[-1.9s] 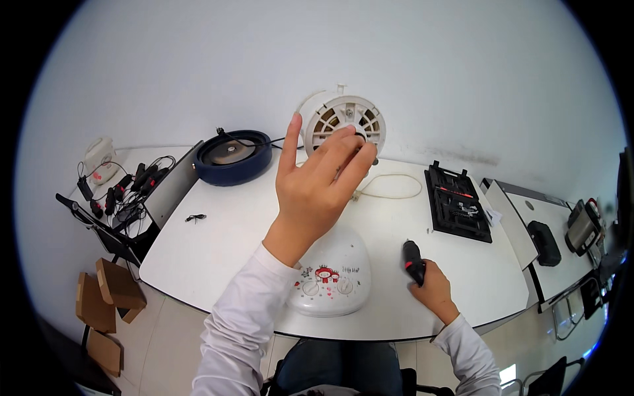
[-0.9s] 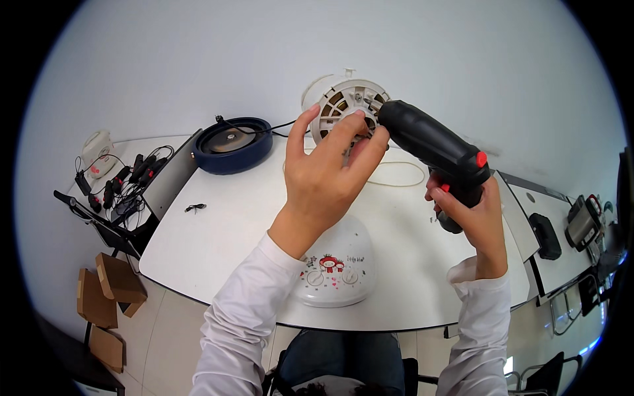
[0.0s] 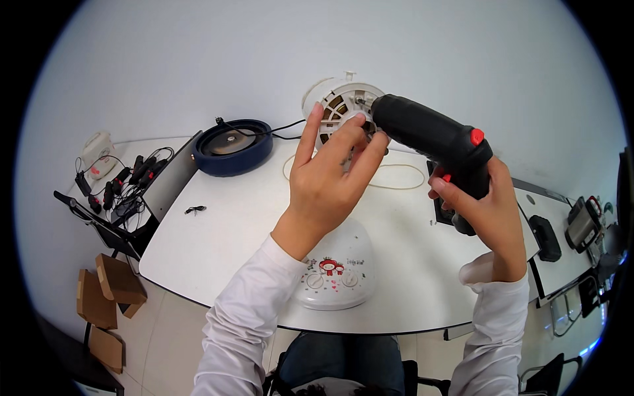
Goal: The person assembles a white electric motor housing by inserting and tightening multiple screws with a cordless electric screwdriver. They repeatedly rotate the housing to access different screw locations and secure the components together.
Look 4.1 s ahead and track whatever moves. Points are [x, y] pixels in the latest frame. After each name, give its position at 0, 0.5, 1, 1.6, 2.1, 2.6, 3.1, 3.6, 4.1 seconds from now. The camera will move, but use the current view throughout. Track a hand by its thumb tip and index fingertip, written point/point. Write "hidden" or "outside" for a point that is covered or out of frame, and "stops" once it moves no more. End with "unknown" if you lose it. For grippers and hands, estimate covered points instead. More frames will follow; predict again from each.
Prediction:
black and red cordless screwdriver: [436, 141] [438, 136] [439, 132] [439, 133] [440, 132] [440, 129] stops
left hand: [366, 149]/[379, 137] [369, 148]/[383, 138] [373, 154]/[392, 133] [385, 145]/[389, 134] [393, 148]/[401, 139] [392, 147]/[399, 138] [392, 146]/[400, 137] [392, 147]/[399, 139] [390, 146]/[395, 140]
right hand: [433, 184]/[440, 155] [436, 180]/[442, 146] [440, 177]/[448, 144] [443, 173]/[451, 140] [461, 166]/[455, 124] [463, 164]/[457, 122] [464, 160]/[456, 120] [454, 159]/[455, 125] [451, 167]/[453, 119]

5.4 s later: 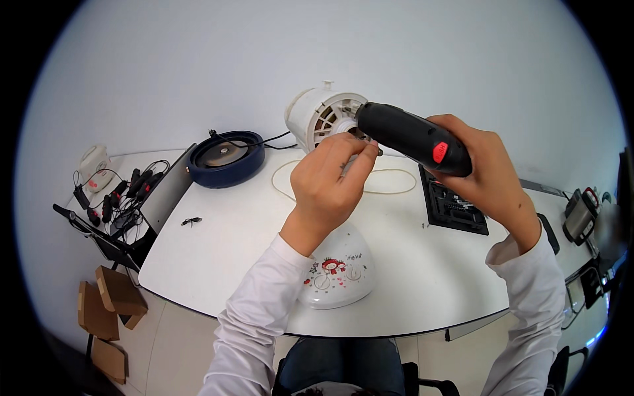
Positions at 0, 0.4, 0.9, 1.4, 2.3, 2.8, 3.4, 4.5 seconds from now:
white table fan with motor housing: [333, 124] [330, 125] [332, 126] [342, 123] [342, 133] [343, 133] [344, 134] [343, 128]
black and red cordless screwdriver: [414, 138] [415, 134] [418, 126] [438, 137] [444, 248] [440, 243] [432, 219] [432, 219]
small silver screw: hidden hidden hidden hidden [430, 223] [430, 223] [430, 222] [380, 129]
left hand: [365, 151]/[370, 146] [369, 153]/[376, 145] [379, 150]/[381, 148] [364, 151]/[371, 145] [354, 139]/[334, 95] [351, 132]/[324, 94] [347, 144]/[322, 104] [346, 165]/[356, 142]
right hand: [437, 167]/[431, 132] [443, 167]/[434, 133] [428, 163]/[430, 137] [439, 175]/[439, 151] [428, 285]/[432, 264] [418, 295]/[422, 266] [432, 226]/[431, 220] [385, 139]/[385, 128]

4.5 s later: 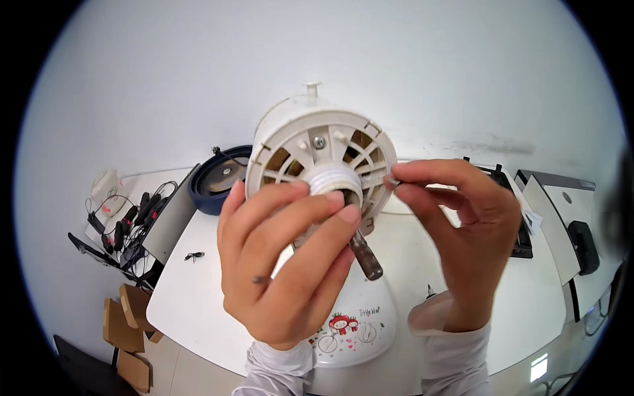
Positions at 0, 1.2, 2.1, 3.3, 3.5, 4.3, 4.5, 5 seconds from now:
small silver screw: [391, 181] [370, 182] [369, 184] hidden hidden hidden hidden hidden
left hand: [334, 240]/[343, 214] [325, 251]/[355, 224] [332, 244]/[352, 229] [361, 242]/[366, 226] [322, 249]/[349, 227] [357, 241]/[370, 228] [331, 246]/[357, 222] [346, 235]/[361, 219]
right hand: [404, 188]/[403, 169] [377, 187]/[383, 186] [366, 188]/[386, 183] [375, 179]/[365, 136] [377, 176]/[368, 135] [373, 179]/[368, 140] [370, 179]/[369, 141] [369, 174]/[367, 139]

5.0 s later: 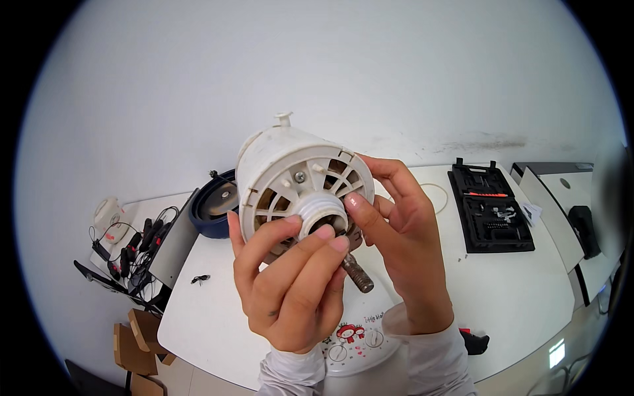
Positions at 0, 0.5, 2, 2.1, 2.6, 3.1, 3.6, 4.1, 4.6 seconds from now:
white table fan with motor housing: [307, 198] [300, 197] [308, 212] [308, 212] [323, 167] [322, 169] [323, 169] [321, 173] [312, 176]
black and red cordless screwdriver: [472, 342] [472, 342] [452, 324] [468, 324] [452, 331] [441, 308] [438, 315] [458, 293] [464, 325]
left hand: [334, 254]/[343, 240] [317, 247]/[332, 229] [305, 273]/[292, 248] [297, 291]/[274, 264] [331, 291]/[312, 254] [335, 295]/[311, 256] [335, 295]/[312, 257] [343, 262]/[325, 223] [341, 262]/[325, 226]
right hand: [351, 195]/[349, 161] [351, 187]/[352, 162] [459, 331]/[467, 310] [465, 332]/[474, 312] [445, 316]/[451, 287] [439, 301]/[442, 271] [438, 304]/[442, 278] [464, 286]/[467, 245] [462, 293]/[464, 240]

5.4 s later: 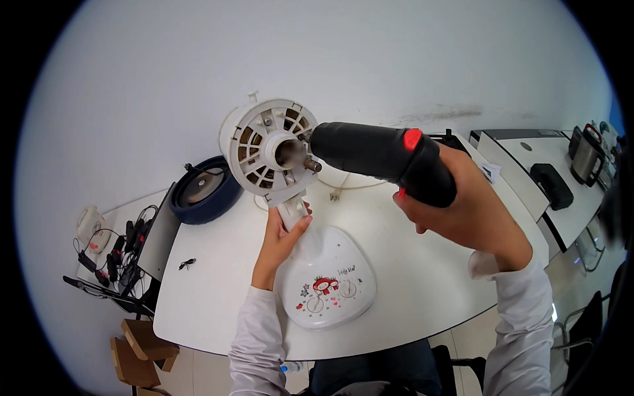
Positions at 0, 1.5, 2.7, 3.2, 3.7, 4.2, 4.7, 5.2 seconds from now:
white table fan with motor housing: [272, 145] [283, 149] [294, 148] [295, 147] [292, 145] [295, 143] [295, 141] [274, 131]
black and red cordless screwdriver: [384, 156] [406, 147] [382, 149] [381, 147] [375, 140] [373, 134] [404, 132] [439, 254]
right hand: [398, 203]/[397, 174] [415, 206]/[413, 165] [388, 207]/[382, 167] [386, 207]/[380, 166] [381, 201]/[379, 163] [378, 195]/[378, 158] [414, 193]/[414, 163] [453, 274]/[452, 254]

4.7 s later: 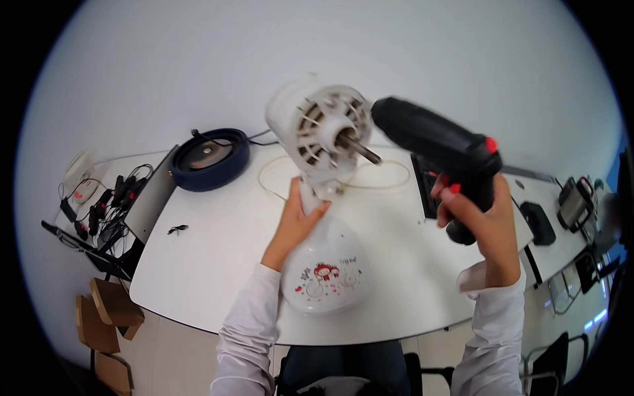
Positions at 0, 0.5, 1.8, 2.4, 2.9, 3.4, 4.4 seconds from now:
white table fan with motor housing: [327, 129] [311, 112] [320, 126] [324, 124] [326, 125] stops
black and red cordless screwdriver: [440, 144] [430, 263] [417, 264] stops
small silver screw: hidden [424, 222] [426, 222] [428, 208] [344, 161] [333, 159] [343, 152]
left hand: [327, 204]/[311, 177] [325, 199]/[313, 179] [327, 203]/[312, 179] [326, 202]/[294, 165] [331, 162]/[267, 117] [325, 162]/[273, 128] [331, 161]/[278, 126]
right hand: [447, 194]/[448, 170] [440, 282]/[443, 263] [429, 225]/[429, 222] [430, 210]/[432, 207] [353, 168]/[356, 157] [342, 161]/[350, 154] [345, 152]/[345, 153]

